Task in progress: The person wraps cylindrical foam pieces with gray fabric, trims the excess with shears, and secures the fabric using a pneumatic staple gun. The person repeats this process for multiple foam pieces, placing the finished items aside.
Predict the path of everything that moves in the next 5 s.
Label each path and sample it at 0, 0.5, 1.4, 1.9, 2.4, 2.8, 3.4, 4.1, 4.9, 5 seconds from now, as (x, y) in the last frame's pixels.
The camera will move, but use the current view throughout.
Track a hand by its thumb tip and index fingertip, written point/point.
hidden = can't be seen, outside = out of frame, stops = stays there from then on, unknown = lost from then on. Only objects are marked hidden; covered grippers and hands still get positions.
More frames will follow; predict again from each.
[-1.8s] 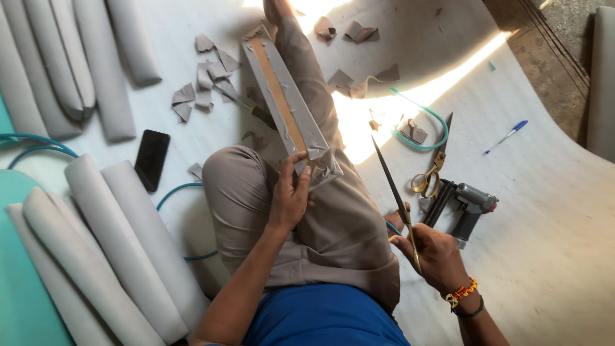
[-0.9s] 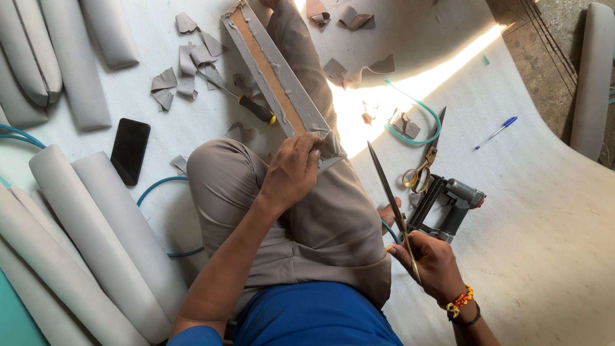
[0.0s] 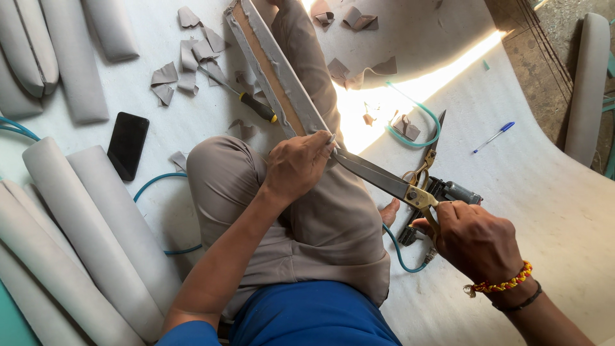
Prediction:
gray fabric-wrapped padded panel: (279, 79) (277, 76) (249, 92) (261, 107) (270, 116) (266, 114) (267, 115) (269, 112) (264, 109) (264, 110)
gold-handled shears: (411, 194) (400, 181) (382, 214) (336, 251) (353, 263) (330, 260) (314, 241) (310, 220) (362, 206) (358, 202)
left hand: (333, 142)/(327, 142) (334, 139)/(332, 140) (256, 165)/(259, 170) (281, 193)/(274, 192) (278, 189)/(265, 183) (271, 202)/(259, 199) (278, 209)/(266, 207) (280, 207)/(268, 206) (270, 199)/(279, 193) (270, 199)/(278, 193)
right hand: (415, 227)/(452, 227) (409, 211)/(443, 212) (380, 246)/(409, 246) (358, 278)/(356, 293) (388, 278)/(373, 309) (355, 265)/(351, 302) (336, 247)/(330, 279) (321, 226)/(330, 254) (376, 234)/(389, 209) (372, 229)/(391, 206)

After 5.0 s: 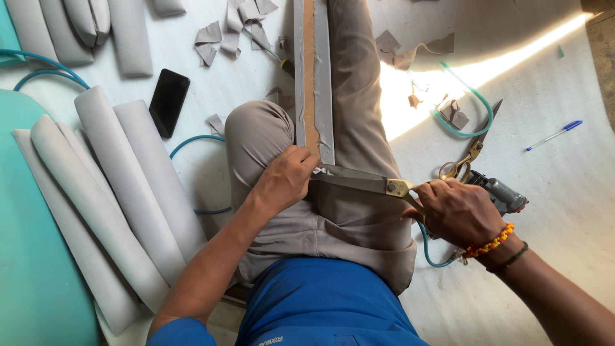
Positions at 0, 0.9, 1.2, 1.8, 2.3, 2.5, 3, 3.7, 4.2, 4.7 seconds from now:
gray fabric-wrapped padded panel: (313, 77) (322, 79) (326, 76) (328, 69) (343, 62) (339, 58) (313, 68) (307, 57) (321, 87) outside
gold-handled shears: (394, 187) (405, 204) (401, 202) (391, 211) (395, 218) (402, 219) (425, 232) (421, 234) (439, 213) (426, 169)
gray fabric offcut: hidden (324, 157) (330, 154) (347, 154) (366, 154) (371, 153) (379, 127) hidden hidden hidden
left hand: (306, 169)/(315, 164) (314, 153)/(319, 150) (326, 153)/(332, 146) (336, 146)/(347, 146) (356, 148)/(364, 150) (364, 144)/(374, 146) (370, 122)/(383, 125) (481, 114)/(501, 56) (315, 66)/(316, 75) (52, 245)/outside
right hand: (404, 217)/(429, 198) (410, 232)/(428, 210) (403, 232)/(426, 213) (381, 251)/(409, 234) (371, 256)/(410, 255) (375, 255)/(415, 255) (418, 256)/(444, 262) (404, 254)/(412, 276) (424, 235)/(424, 246) (411, 186)/(419, 202)

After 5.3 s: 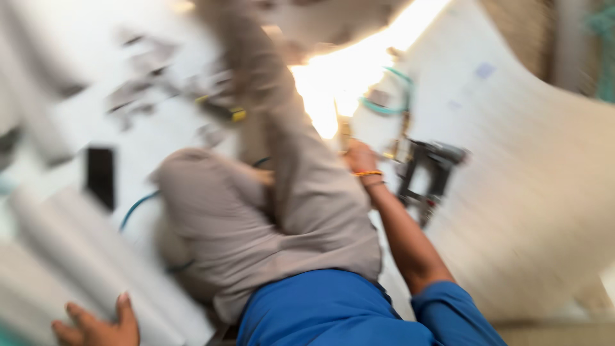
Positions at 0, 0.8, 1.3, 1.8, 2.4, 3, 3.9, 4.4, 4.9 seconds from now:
gray fabric-wrapped padded panel: (58, 308) hidden hidden hidden (75, 328) stops
gold-handled shears: (345, 135) (355, 110) stops
gray fabric-wrapped padded panel: (573, 43) (573, 43) (566, 9) outside (382, 65) outside outside outside outside
left hand: (130, 292)/(75, 304) (185, 65)/(177, 69) (182, 39)/(174, 42) unknown
right hand: (339, 150)/(347, 146) (566, 41)/(587, 32) (540, 69)/(588, 55) outside/(580, 17) (421, 136)/(397, 113) (284, 253)/(273, 247) (268, 231)/(261, 224) (271, 222)/(261, 214) (311, 118)/(316, 92)

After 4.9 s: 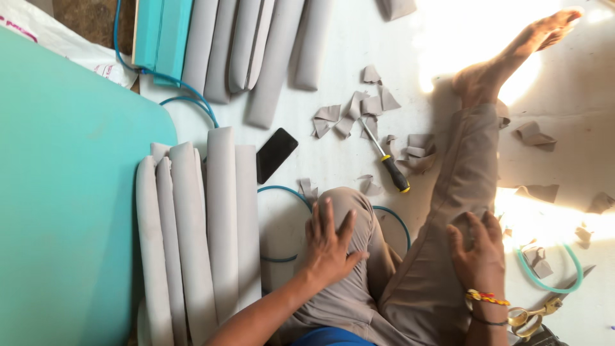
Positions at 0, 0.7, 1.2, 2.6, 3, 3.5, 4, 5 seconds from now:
gray fabric-wrapped padded panel: (314, 40) (314, 40) outside (329, 17) (354, 11) (350, 9) (375, 20) (390, 67)
left hand: (363, 251)/(349, 207) (318, 121)/(310, 115) (312, 77)/(291, 44) (308, 98)/(298, 96) (326, 115)/(315, 89) (337, 101)/(308, 81) (346, 72)/(341, 81) (397, 116)/(387, 109)
right hand: (449, 226)/(469, 210) (426, 218)/(447, 201) (425, 217)/(444, 203) (428, 210)/(448, 197) (431, 212)/(450, 199) (430, 209)/(450, 196) (430, 207)/(448, 194) (425, 206)/(436, 197)

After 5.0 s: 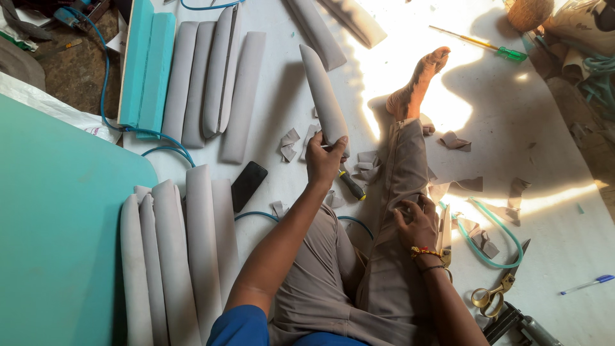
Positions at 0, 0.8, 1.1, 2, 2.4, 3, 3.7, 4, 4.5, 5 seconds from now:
gray fabric-wrapped padded panel: (325, 98) (334, 93) (332, 92) (304, 108) (306, 108) (312, 100) (310, 104) (308, 106) (319, 103) (330, 105)
left hand: (346, 136)/(339, 133) (361, 139)/(341, 126) (357, 139)/(339, 124) (299, 155)/(292, 150) (300, 144)/(293, 137) (321, 136)/(303, 125) (325, 138)/(316, 132) (326, 138)/(323, 135) (348, 136)/(341, 134) (362, 144)/(352, 141)

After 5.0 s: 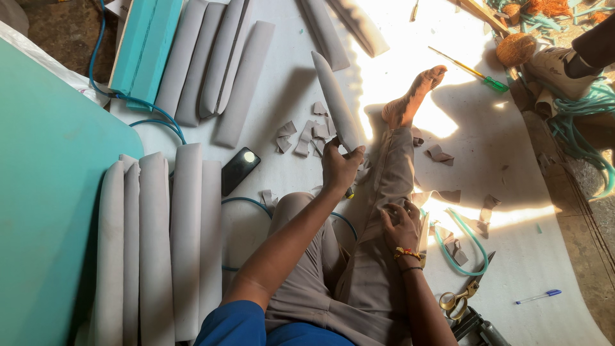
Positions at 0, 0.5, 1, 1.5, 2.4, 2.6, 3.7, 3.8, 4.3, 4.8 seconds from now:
gray fabric-wrapped padded panel: (338, 103) (340, 115) (351, 140) (366, 151) (332, 262) (335, 257) (358, 248) (355, 252) (365, 255) (371, 254)
left hand: (363, 147)/(353, 142) (364, 169)/(348, 157) (358, 219)/(360, 197) (364, 183)/(375, 143) (365, 212)/(384, 214) (367, 210)/(386, 219) (390, 259)/(415, 217) (385, 257)/(416, 217) (377, 252)/(409, 210) (385, 251)/(411, 209)
right hand: (383, 212)/(389, 205) (383, 211)/(389, 205) (353, 209)/(376, 186) (450, 196)/(449, 177) (411, 206)/(388, 204) (410, 202)/(388, 201) (426, 209)/(398, 204) (426, 208)/(398, 205) (413, 222)/(411, 208) (402, 223)/(412, 209)

